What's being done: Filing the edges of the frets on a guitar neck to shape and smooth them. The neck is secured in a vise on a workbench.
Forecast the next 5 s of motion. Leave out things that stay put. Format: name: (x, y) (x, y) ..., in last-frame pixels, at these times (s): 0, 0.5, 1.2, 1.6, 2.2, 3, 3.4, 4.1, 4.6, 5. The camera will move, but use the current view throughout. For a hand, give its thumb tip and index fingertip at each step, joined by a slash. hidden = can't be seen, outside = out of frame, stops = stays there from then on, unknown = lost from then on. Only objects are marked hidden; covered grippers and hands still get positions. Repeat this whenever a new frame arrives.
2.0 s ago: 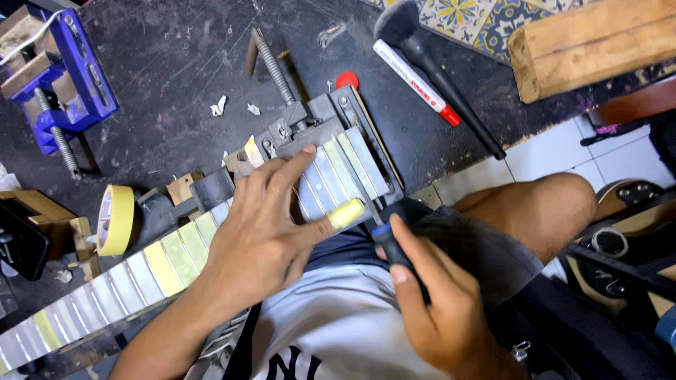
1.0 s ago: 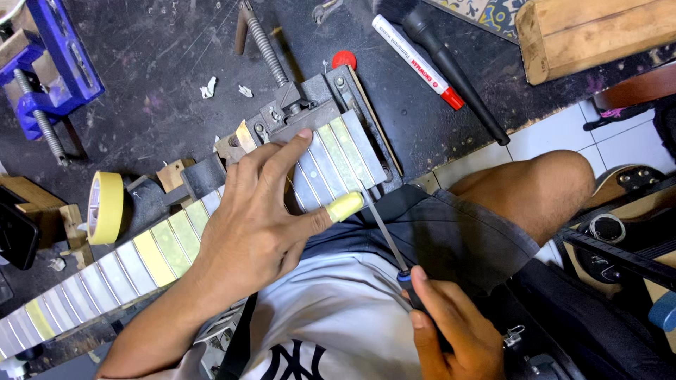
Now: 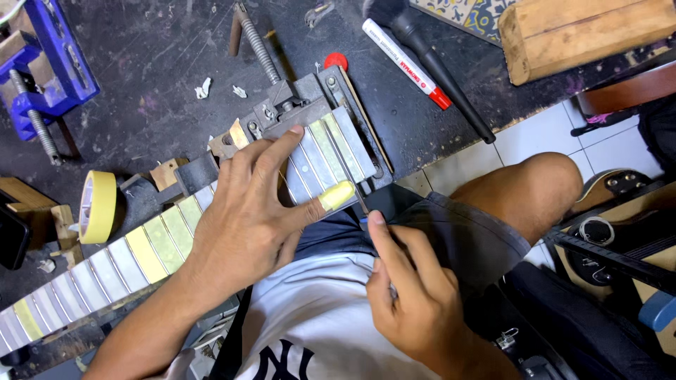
small metal file with black and blue handle: (368, 214) (365, 215) (376, 234) (380, 235) (388, 246) (380, 232) (365, 205) (395, 262) (394, 230) (391, 260)
left hand: (307, 207)/(341, 190) (315, 203)/(311, 195) (319, 204)/(321, 166) (318, 201)/(312, 198) (321, 208)/(325, 199) (315, 208)/(335, 198) (316, 209)/(342, 199) (317, 206)/(343, 190) (323, 208)/(312, 200) (311, 203)/(344, 185)
right hand: (386, 263)/(380, 226) (385, 267)/(376, 225) (395, 271)/(384, 228) (395, 281)/(389, 234) (412, 287)/(403, 239) (396, 277)/(393, 233) (384, 253)/(385, 205) (410, 298)/(406, 258) (419, 286)/(414, 228) (409, 300)/(408, 257)

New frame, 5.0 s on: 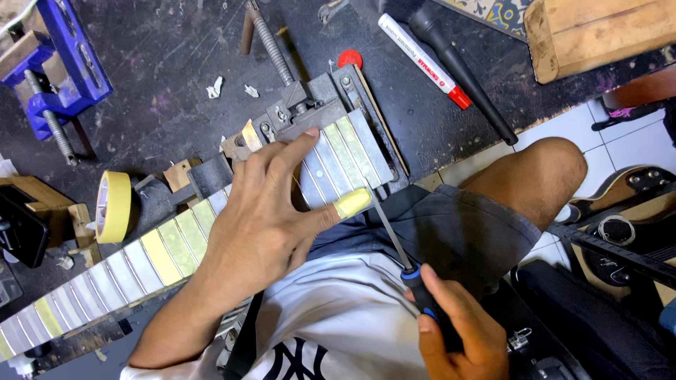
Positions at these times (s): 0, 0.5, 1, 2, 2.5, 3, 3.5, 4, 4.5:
small metal file with black and blue handle: (408, 267) (403, 265) (401, 261) (374, 201) (367, 191) (368, 198) (372, 222) (387, 241) (407, 263)
left hand: (326, 209)/(361, 192) (328, 208)/(358, 191) (333, 215)/(321, 220) (339, 211)/(349, 175) (337, 213)/(343, 180) (337, 213)/(333, 180) (339, 218)/(335, 193) (332, 213)/(354, 190) (315, 210)/(350, 194)
right hand: (426, 309)/(426, 264) (420, 298)/(417, 266) (414, 304)/(414, 272) (385, 261)/(384, 217) (372, 246)/(371, 196) (378, 258)/(376, 203) (382, 272)/(380, 227) (403, 289)/(399, 256) (419, 295)/(418, 266)

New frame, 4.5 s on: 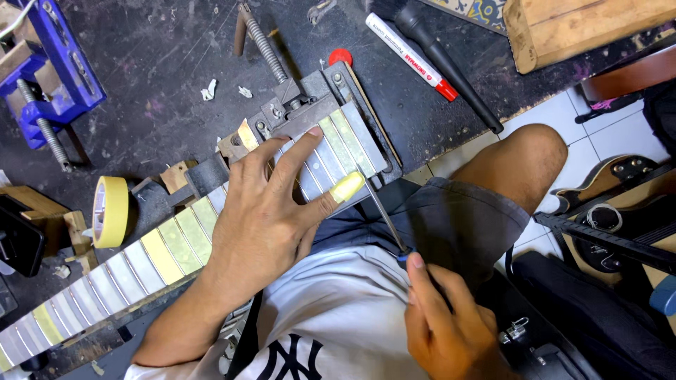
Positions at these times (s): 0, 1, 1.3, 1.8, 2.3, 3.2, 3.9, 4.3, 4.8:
small metal file with black and blue handle: (402, 249) (383, 217) (384, 213) (400, 246) (403, 251) (398, 247) (398, 230) (378, 201) (380, 203)
left hand: (310, 203)/(345, 184) (321, 198)/(353, 181) (319, 205)/(348, 179) (314, 199)/(354, 179) (315, 204)/(354, 170) (332, 201)/(338, 180) (336, 208)/(330, 207) (324, 207)/(343, 198) (328, 201)/(333, 202)
right hand: (416, 280)/(413, 251) (404, 263)/(399, 228) (403, 260)/(400, 228) (417, 286)/(399, 262) (422, 282)/(409, 258) (407, 284)/(405, 248) (424, 273)/(413, 230) (405, 247)/(388, 211) (405, 244)/(392, 205)

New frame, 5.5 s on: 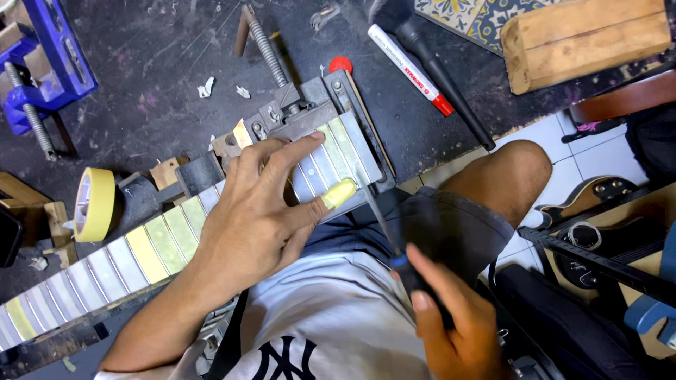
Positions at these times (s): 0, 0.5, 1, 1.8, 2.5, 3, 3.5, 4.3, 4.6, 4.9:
small metal file with black and blue handle: (395, 253) (394, 262) (396, 262) (393, 246) (375, 193) (369, 192) (456, 280) (382, 242) (394, 269) (388, 232)
left hand: (322, 212)/(319, 214) (324, 208)/(320, 210) (314, 212)/(329, 204) (333, 204)/(324, 175) (337, 205)/(315, 169) (339, 203)/(308, 171) (350, 213)/(333, 138) (314, 215)/(342, 198) (306, 208)/(342, 198) (320, 212)/(303, 226)
right hand: (418, 293)/(408, 246) (407, 298)/(401, 260) (416, 292)/(409, 255) (408, 286)/(398, 233) (393, 254)/(387, 199) (389, 249)/(383, 198) (474, 321)/(464, 276) (402, 285)/(396, 247) (412, 304)/(407, 264) (403, 277)/(400, 237)

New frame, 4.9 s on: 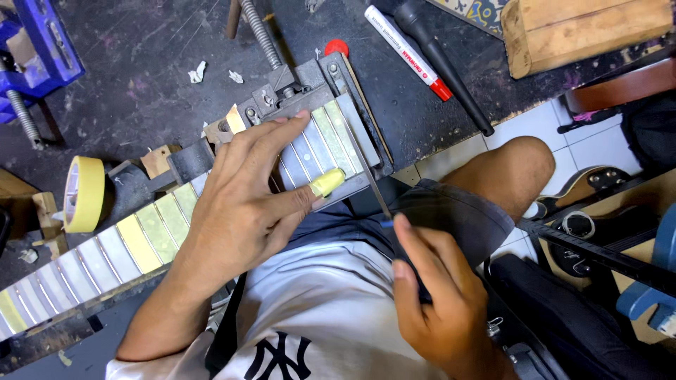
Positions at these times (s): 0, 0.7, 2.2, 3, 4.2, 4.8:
small metal file with black and blue handle: (388, 216) (391, 246) (368, 217) (362, 199) (422, 203) (407, 210)
left hand: (318, 197)/(301, 211) (299, 200)/(318, 203) (320, 192)/(315, 139) (321, 194)/(317, 148) (347, 188)/(318, 127) (344, 188)/(312, 131)
right hand: (402, 262)/(400, 221) (399, 285)/(388, 260) (388, 275)/(362, 217) (373, 245)/(371, 196) (443, 248)/(444, 208) (432, 254)/(429, 211)

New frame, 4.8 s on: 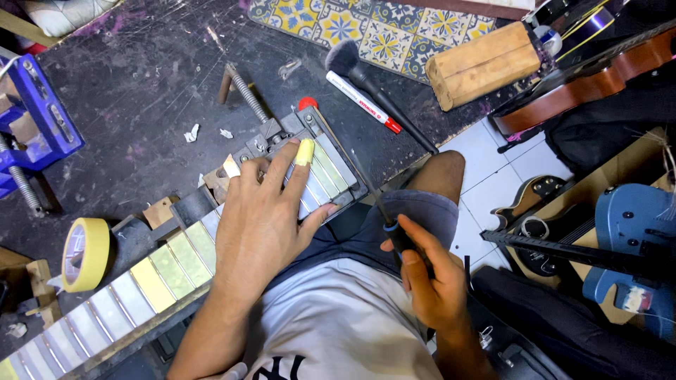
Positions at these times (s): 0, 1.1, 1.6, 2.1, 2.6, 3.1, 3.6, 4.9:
small metal file with black and blue handle: (387, 220) (386, 225) (383, 226) (371, 237) (361, 238) (365, 244) (374, 242) (430, 231)
right hand: (413, 251)/(404, 218) (408, 256)/(401, 223) (405, 258)/(398, 224) (394, 267)/(389, 233) (379, 265)/(374, 231) (374, 275)/(375, 236) (381, 272)/(382, 234) (401, 226)/(386, 199)

